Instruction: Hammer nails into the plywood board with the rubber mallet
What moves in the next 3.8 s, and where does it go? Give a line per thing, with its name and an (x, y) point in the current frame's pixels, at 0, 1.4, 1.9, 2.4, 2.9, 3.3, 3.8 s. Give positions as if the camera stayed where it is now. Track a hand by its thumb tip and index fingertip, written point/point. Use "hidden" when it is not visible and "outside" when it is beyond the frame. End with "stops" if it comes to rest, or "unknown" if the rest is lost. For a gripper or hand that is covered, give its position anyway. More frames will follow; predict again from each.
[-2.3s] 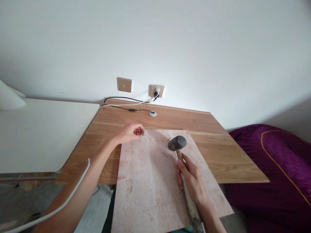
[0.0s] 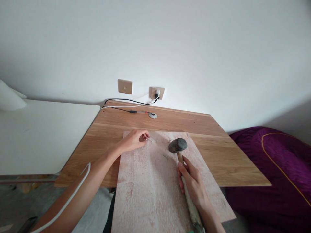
rubber mallet with wooden handle: (181, 161) (155, 151) (156, 151) (156, 151) (181, 165) stops
small metal nail: (165, 156) (165, 156) (165, 156) (165, 156) (165, 156) (152, 148) (138, 139)
left hand: (146, 141)/(149, 140) (143, 142)/(149, 138) (144, 142)/(149, 137) (144, 141)/(150, 136) (157, 150)/(158, 152) (166, 159)/(166, 162) (140, 140)/(143, 139)
right hand: (176, 161)/(177, 168) (151, 152)/(150, 155) (152, 152)/(150, 150) (152, 153)/(151, 154) (177, 166)/(175, 171) (178, 166)/(175, 168) (178, 166)/(174, 169)

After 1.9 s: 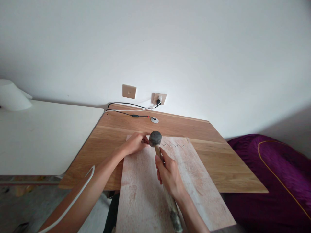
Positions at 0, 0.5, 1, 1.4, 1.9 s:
rubber mallet with wooden handle: (159, 155) (159, 155) (183, 169) stops
small metal nail: (168, 160) (168, 160) (168, 160) (155, 152) (141, 143)
left hand: (146, 145)/(152, 141) (147, 145)/(153, 140) (160, 154)/(161, 156) (168, 163)/(168, 166) (143, 143)/(145, 142)
right hand: (155, 155)/(153, 153) (156, 156)/(154, 158) (179, 170)/(177, 175) (180, 170)/(177, 172) (180, 170)/(176, 173)

